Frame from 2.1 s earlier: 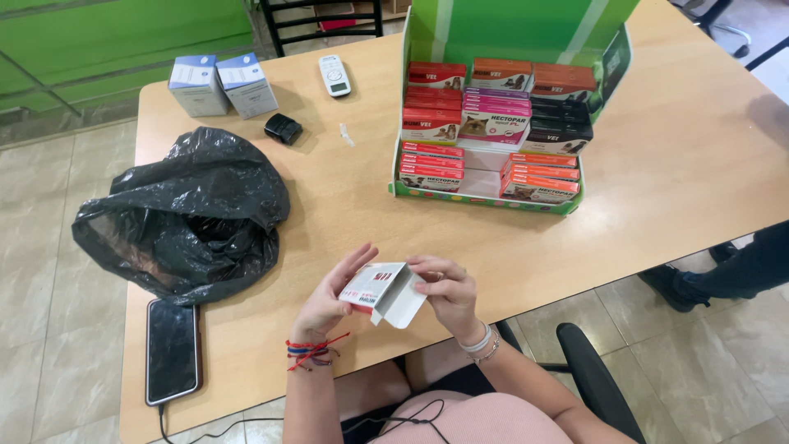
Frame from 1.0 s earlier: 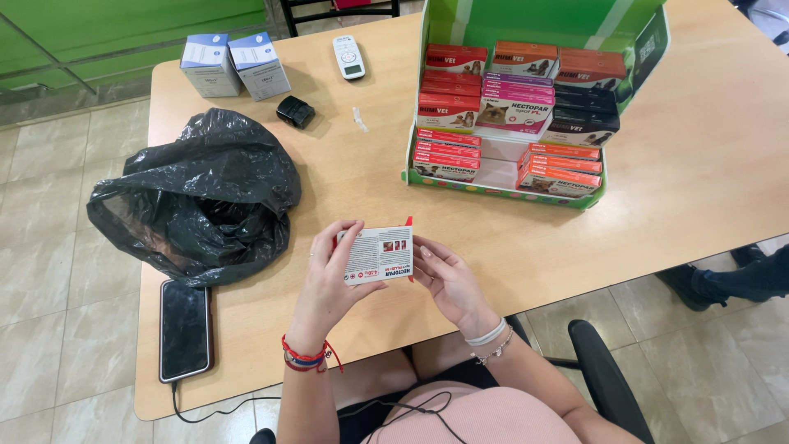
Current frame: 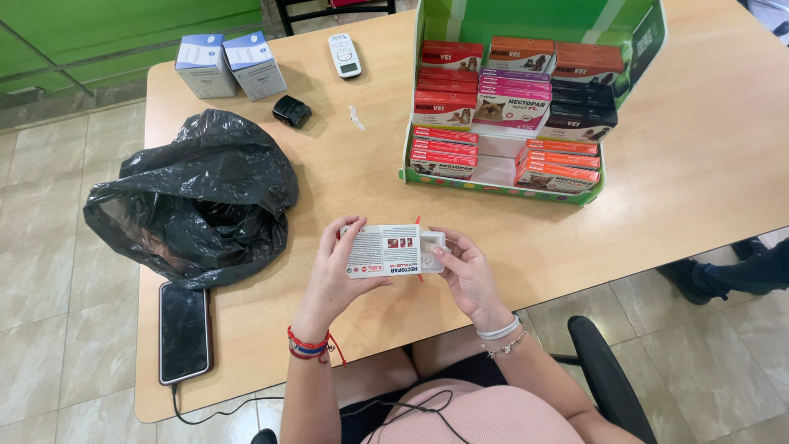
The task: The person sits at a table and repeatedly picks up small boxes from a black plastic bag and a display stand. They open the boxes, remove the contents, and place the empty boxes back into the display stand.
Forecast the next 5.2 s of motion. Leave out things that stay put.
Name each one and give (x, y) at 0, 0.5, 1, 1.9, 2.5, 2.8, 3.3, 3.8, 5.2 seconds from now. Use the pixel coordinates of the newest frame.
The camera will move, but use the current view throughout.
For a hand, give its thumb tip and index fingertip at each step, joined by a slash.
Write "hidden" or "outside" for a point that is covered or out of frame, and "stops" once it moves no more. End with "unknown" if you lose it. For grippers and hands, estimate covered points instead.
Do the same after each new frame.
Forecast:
red and white Nectopar box: (383, 250) (379, 220) (443, 245) (440, 249) (436, 244) stops
white plastic tray: (428, 252) (475, 236) (529, 240) (509, 241) (445, 257) (418, 263) (338, 250) (345, 261) (353, 267)
small clear pipette: hidden (471, 228) (529, 232) (509, 233) (445, 247) (425, 253) (416, 232) (400, 252) (400, 252)
left hand: (391, 283)/(365, 218) (378, 237)/(355, 211) (414, 241)/(468, 253) (431, 269)/(469, 283) (412, 265)/(410, 260) (398, 280)/(394, 281) (336, 282)/(340, 278) (348, 292)/(348, 286) (361, 299)/(349, 270)
right hand: (431, 249)/(433, 228) (497, 233)/(500, 218) (553, 241)/(556, 227) (535, 240)/(538, 225) (468, 244)/(472, 224) (445, 249)/(448, 233) (426, 237)/(430, 233) (404, 245)/(399, 238) (432, 288)/(426, 241)

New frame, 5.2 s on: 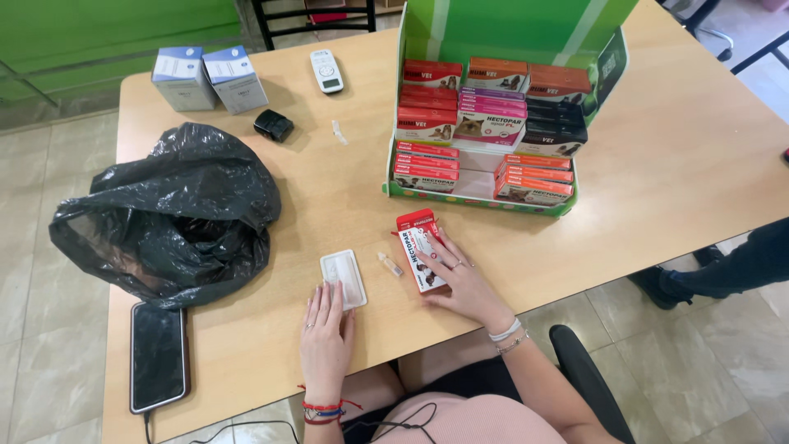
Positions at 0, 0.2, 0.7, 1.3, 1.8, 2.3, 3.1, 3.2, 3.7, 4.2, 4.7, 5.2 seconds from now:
white plastic tray: (343, 280) (343, 280) (343, 280) (343, 280) (347, 289) (297, 294) (341, 294) (343, 291) (340, 284) (360, 286) (344, 297) (333, 282)
small clear pipette: (390, 264) (390, 264) (390, 264) (390, 264) (390, 264) (385, 259) (372, 270) (357, 280) (345, 288) (366, 290) (351, 302) (342, 286)
left hand: (351, 312)/(339, 284) (351, 312)/(336, 281) (356, 311)/(331, 279) (360, 315)/(345, 239) (364, 323)/(350, 245) (287, 338)/(294, 244) (370, 334)/(309, 259) (378, 330)/(310, 261) (382, 313)/(302, 271) (361, 319)/(311, 258) (345, 324)/(316, 273) (334, 306)/(303, 263)
right hand: (422, 299)/(416, 252) (419, 302)/(415, 247) (419, 299)/(416, 245) (420, 304)/(419, 247) (420, 306)/(420, 250) (384, 278)/(383, 248) (365, 271)/(365, 255) (356, 282)/(353, 271) (348, 312)/(352, 265) (380, 313)/(377, 261) (376, 307)/(380, 252) (414, 282)/(427, 233)

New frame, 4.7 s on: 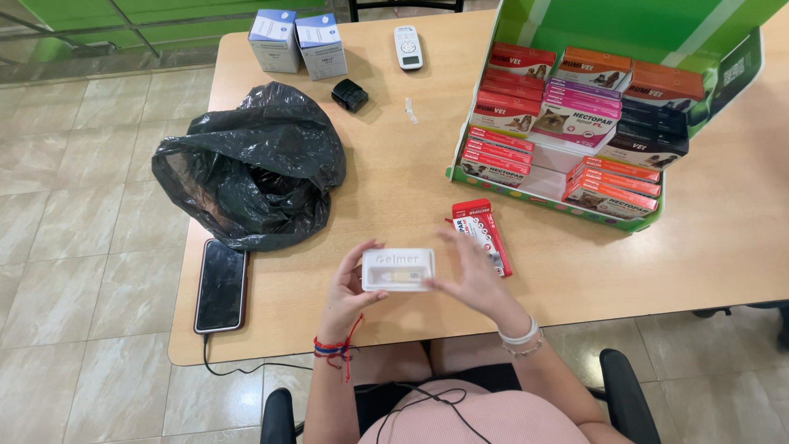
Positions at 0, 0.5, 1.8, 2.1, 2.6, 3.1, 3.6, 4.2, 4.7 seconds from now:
red and white Nectopar box: (481, 242) (475, 238) (473, 260) (468, 262) (467, 265) (453, 274) (439, 262) (440, 269) (443, 269)
white plastic tray: (398, 269) (390, 252) (427, 254) (425, 257) hidden hidden hidden hidden hidden
small clear pipette: (401, 276) (394, 259) hidden hidden hidden hidden hidden hidden hidden
left hand: (392, 296)/(372, 242) (384, 276)/(361, 231) (432, 282)/(415, 223) (444, 289)/(428, 226) (432, 275)/(420, 225) (438, 279)/(423, 259) (426, 269)/(413, 256) (430, 276)/(417, 264) (406, 252)/(408, 237)
right hand: (425, 285)/(437, 233) (463, 270)/(485, 225) (472, 289)/(476, 255) (467, 292)/(469, 256) (466, 293)/(471, 256) (471, 314)/(465, 269) (461, 277)/(483, 235) (464, 268)/(464, 259) (465, 270)/(461, 263)

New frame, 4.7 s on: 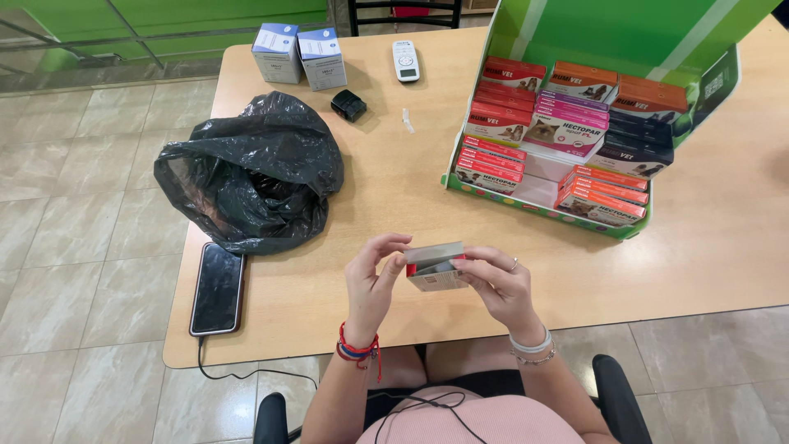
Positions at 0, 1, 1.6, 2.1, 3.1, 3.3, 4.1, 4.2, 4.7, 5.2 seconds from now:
red and white Nectopar box: (438, 269) (441, 273) (442, 283) (450, 281) (439, 252) (449, 247) (484, 234) (495, 209) (493, 174) (489, 163)
left hand: (402, 252)/(405, 238) (421, 268)/(426, 268) (428, 274)/(430, 272) (430, 284)/(440, 278) (429, 299)/(394, 240) (445, 295)/(403, 249) (446, 238)/(443, 230) (438, 206)/(441, 203) (464, 165)/(455, 153) (458, 163)/(455, 157)
right hand: (460, 271)/(456, 264) (459, 272)/(459, 256) (458, 276)/(452, 258) (468, 272)/(460, 261) (459, 268)/(478, 250) (455, 265)/(469, 246) (486, 239)/(488, 212) (500, 219)/(500, 194) (504, 183)/(504, 166) (495, 174)/(498, 153)

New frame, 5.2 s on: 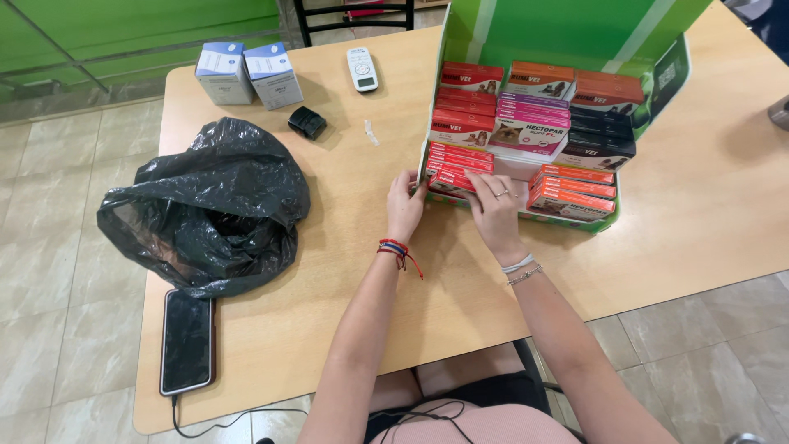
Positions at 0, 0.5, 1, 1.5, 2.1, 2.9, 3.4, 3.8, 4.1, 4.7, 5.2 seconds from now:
black plastic bag: (208, 208) (208, 208) (208, 208) (208, 208) (208, 208) (208, 208) (216, 213) (228, 210) (223, 213) (228, 213) (232, 225)
left hand: (426, 181)/(423, 174) (425, 182)/(424, 177) (425, 180)/(424, 179) (431, 173)/(417, 154) (424, 173)/(420, 156) (382, 309)/(363, 276) (232, 211)/(236, 206) (239, 171)/(241, 170) (247, 167)/(244, 165) (269, 185)/(256, 182) (240, 215)/(216, 216)
right hand: (465, 192)/(465, 172) (459, 192)/(459, 169) (449, 191)/(451, 165) (469, 193)/(512, 160) (458, 197)/(489, 157) (398, 312)/(392, 275) (397, 313)/(392, 280) (398, 314)/(394, 280) (398, 312)/(392, 278) stops

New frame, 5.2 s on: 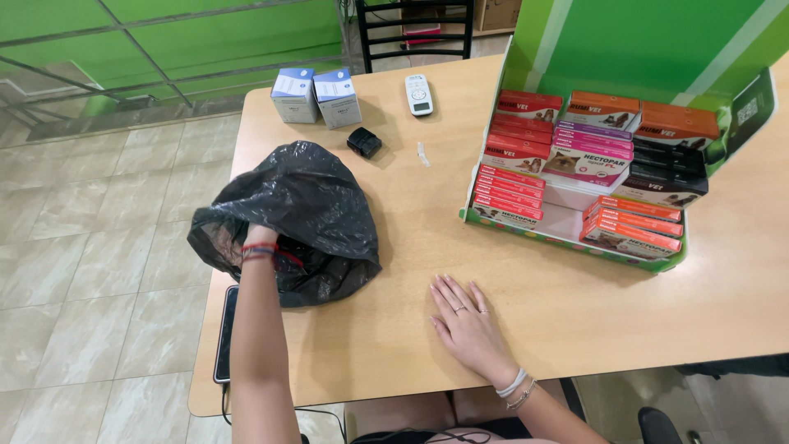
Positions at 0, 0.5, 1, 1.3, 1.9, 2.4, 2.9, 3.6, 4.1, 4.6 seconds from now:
red, white and yellow Rumivet box: hidden (308, 308) (443, 302) (443, 296) stops
left hand: (298, 217)/(278, 216) (322, 333)/(284, 299) (445, 332)/(428, 281) (448, 324)/(442, 280) (441, 309)/(431, 265) (430, 297)/(400, 270) (419, 288)/(405, 279) (409, 285)/(409, 276) (426, 313)/(416, 274) (433, 320)/(421, 273)
right hand: (432, 319)/(431, 284) (433, 328)/(430, 295) (454, 333)/(462, 271) (449, 327)/(459, 268) (452, 324)/(465, 268) (459, 307)/(465, 258) (462, 300)/(467, 260) (465, 294)/(467, 256) (459, 297)/(465, 256) (460, 303)/(486, 276)

